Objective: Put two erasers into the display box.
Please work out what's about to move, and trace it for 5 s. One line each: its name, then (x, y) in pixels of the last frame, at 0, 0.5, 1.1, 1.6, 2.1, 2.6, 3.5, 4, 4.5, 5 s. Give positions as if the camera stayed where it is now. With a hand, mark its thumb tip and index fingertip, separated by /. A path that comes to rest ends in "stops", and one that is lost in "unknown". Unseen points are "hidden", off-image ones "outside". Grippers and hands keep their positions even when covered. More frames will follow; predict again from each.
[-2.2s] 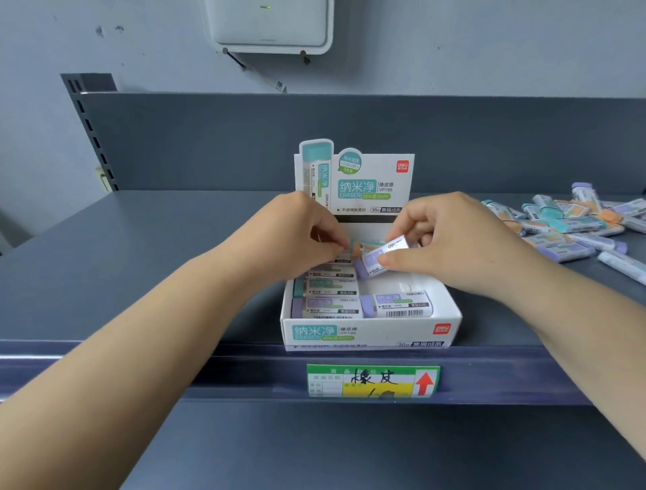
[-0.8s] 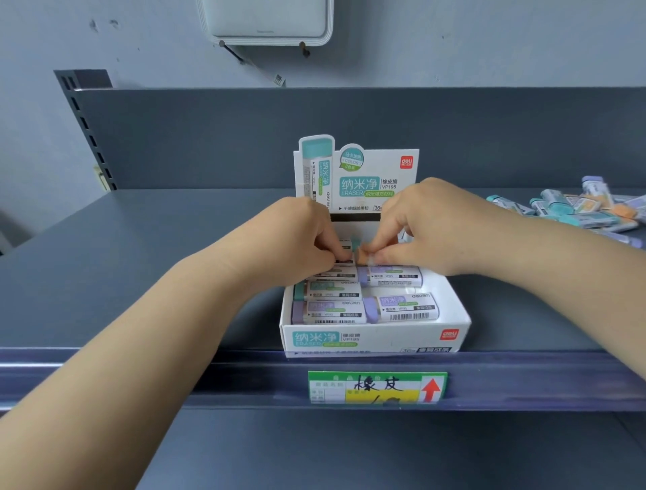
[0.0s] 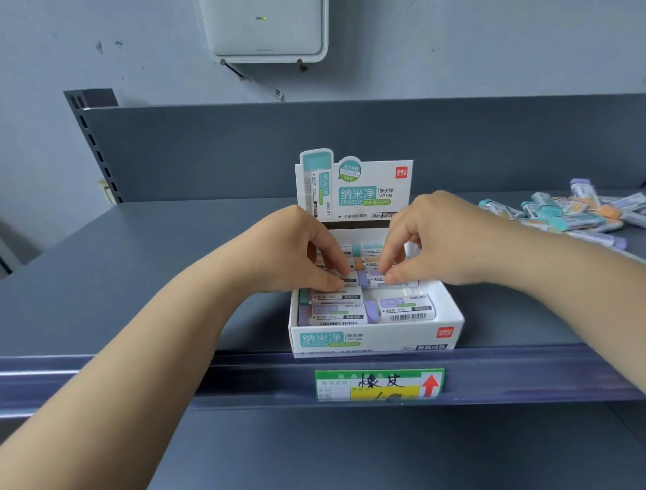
purple eraser: hidden hidden hidden hidden hidden (593, 188) outside outside (618, 234) (358, 229)
purple eraser: hidden hidden hidden (605, 192) (605, 192) (582, 194) outside outside outside (465, 212)
left hand: (347, 283)/(358, 276) (349, 221)/(362, 219) (634, 184)/(627, 165) (630, 197)/(613, 193) (599, 177)/(576, 166) (579, 177)/(567, 181) outside outside (498, 222)/(503, 220) (319, 225)/(320, 229)
right hand: (377, 279)/(376, 278) (416, 223)/(412, 230) outside outside (633, 184)/(617, 188) (597, 186)/(566, 180) outside outside (638, 206)/outside (458, 209)/(469, 207)

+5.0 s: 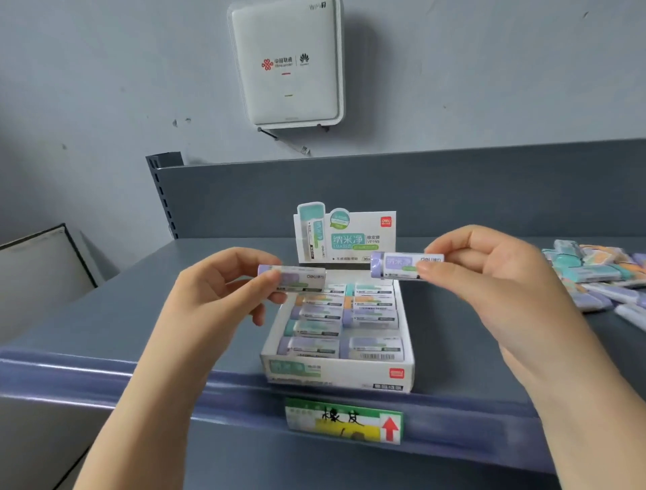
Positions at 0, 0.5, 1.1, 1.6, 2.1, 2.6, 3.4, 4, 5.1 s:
purple eraser: (293, 278) (300, 279) (316, 296) (313, 296) (312, 309) (311, 308) (314, 312) stops
purple eraser: (407, 266) (364, 281) (371, 289) (364, 294) (364, 305) (365, 308) (358, 310) stops
left hand: (279, 272)/(288, 274) (298, 271)/(298, 276) (313, 290)/(315, 293) (329, 299)/(335, 287) (319, 312)/(336, 300) (316, 301)/(334, 294) (577, 246)/(559, 235) outside outside
right hand: (412, 262)/(421, 261) (369, 279)/(376, 272) (377, 280)/(381, 279) (370, 288)/(375, 287) (359, 299)/(350, 288) (368, 285)/(359, 296) outside outside outside

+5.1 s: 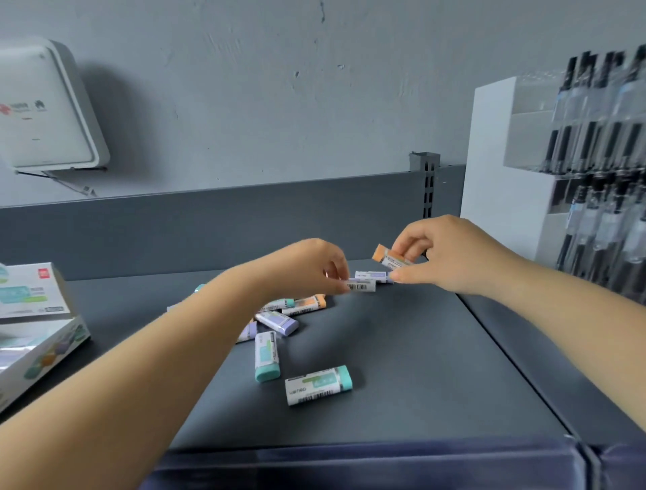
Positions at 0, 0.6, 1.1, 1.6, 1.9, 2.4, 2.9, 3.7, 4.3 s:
purple eraser: (334, 277) (79, 301) outside outside outside outside outside outside hidden
orange eraser: (396, 261) (68, 319) outside outside outside outside outside stops
left hand: (350, 284)/(348, 280) (72, 310)/(65, 293) outside outside outside outside outside outside outside
right hand: (385, 278)/(389, 262) (113, 315)/(132, 301) outside outside outside outside outside outside (46, 334)/(56, 331)

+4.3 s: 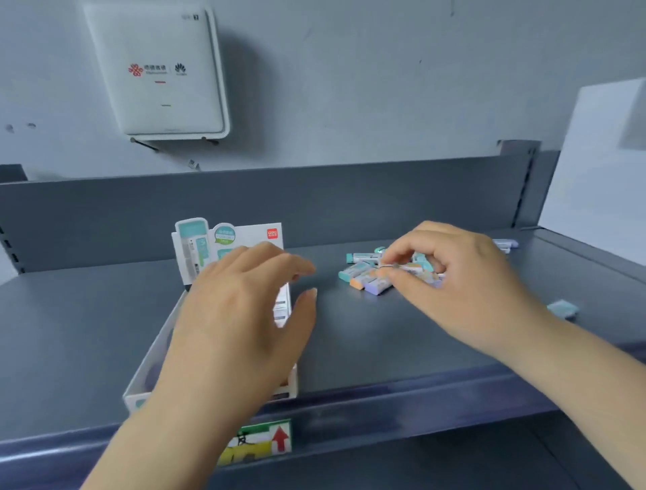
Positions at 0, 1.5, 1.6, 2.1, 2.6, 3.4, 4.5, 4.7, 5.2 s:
teal eraser: hidden (485, 305) (478, 301) (372, 283) (187, 297) (194, 311) (201, 314) (201, 313) (194, 311)
teal eraser: (560, 310) (570, 303) (564, 292) (457, 278) (297, 283) (256, 326) (260, 340) stops
left hand: (313, 289)/(315, 277) (507, 310)/(494, 290) (501, 309)/(490, 287) (387, 299)/(408, 278) (213, 306)/(215, 280) (211, 320)/(211, 300) (210, 323)/(219, 296) (210, 322)/(218, 296) (208, 319)/(208, 304)
right hand: (385, 272)/(379, 272) (560, 299)/(539, 301) (551, 292)/(547, 296) (443, 291)/(439, 278) (288, 291)/(283, 278) (250, 329)/(250, 319) (258, 339)/(257, 343) (258, 335)/(246, 339) (247, 328)/(244, 333)

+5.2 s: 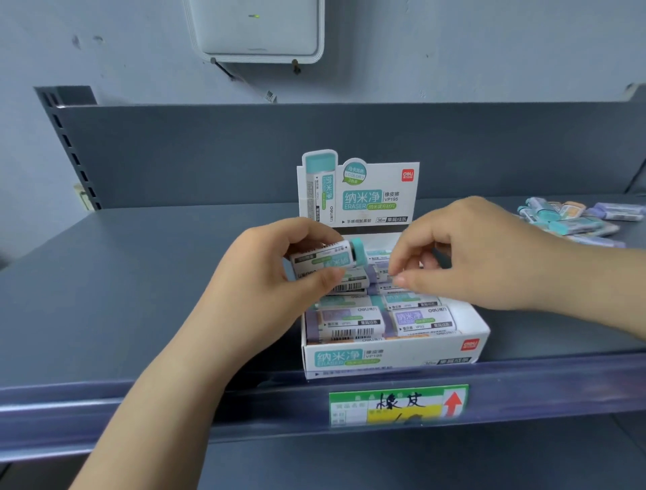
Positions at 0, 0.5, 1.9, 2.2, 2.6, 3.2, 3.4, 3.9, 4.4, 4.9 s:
teal eraser: (328, 258) (336, 201) (332, 251) stops
purple eraser: (616, 215) (616, 215) (616, 215) (616, 215) (616, 215) (616, 215) (620, 214) outside outside (598, 240)
purple eraser: (621, 208) (621, 208) (621, 208) (621, 208) (621, 208) (621, 208) (619, 206) outside outside outside
left hand: (346, 268)/(349, 251) (348, 201)/(340, 171) (301, 215)/(307, 202) (485, 167)/(490, 134) (586, 181)/(579, 165) (628, 204)/(608, 190) (624, 213)/(603, 204) outside/(638, 201) outside (582, 258)/(613, 228)
right hand: (388, 282)/(389, 287) (337, 228)/(362, 211) (402, 196)/(389, 204) (540, 179)/(528, 178) outside (643, 206)/(611, 190) (631, 207)/(603, 209) outside outside outside

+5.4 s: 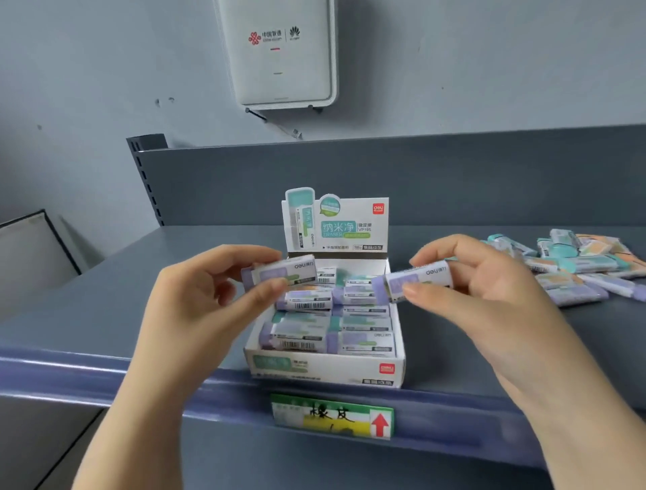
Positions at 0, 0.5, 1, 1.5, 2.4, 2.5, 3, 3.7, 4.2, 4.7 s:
purple eraser: (280, 274) (268, 282) (272, 288) (300, 283) (306, 289) (307, 286) hidden hidden hidden hidden
purple eraser: (412, 282) (347, 323) (348, 338) (353, 341) (353, 341) (353, 341) (353, 341) hidden hidden hidden
orange eraser: (622, 250) (622, 250) (622, 250) (622, 250) (622, 250) (622, 250) (622, 250) (622, 250) (622, 249) outside
orange eraser: (593, 248) (593, 248) (593, 248) (593, 248) (593, 248) (593, 248) (593, 248) (593, 248) (604, 245) (621, 244)
left hand: (309, 295)/(293, 259) (274, 293)/(285, 269) (279, 292)/(284, 272) (302, 286)/(308, 271) (307, 282)/(312, 275) (307, 275)/(311, 268) (401, 206)/(407, 205) (588, 218)/(565, 222) (612, 245)/(592, 238) (630, 241)/(610, 230)
right hand: (390, 288)/(405, 268) (336, 323)/(351, 321) (340, 328)/(338, 334) (340, 288)/(332, 272) (347, 299)/(334, 285) (352, 283)/(343, 273) (498, 249)/(496, 253) outside (633, 258)/(605, 244) outside

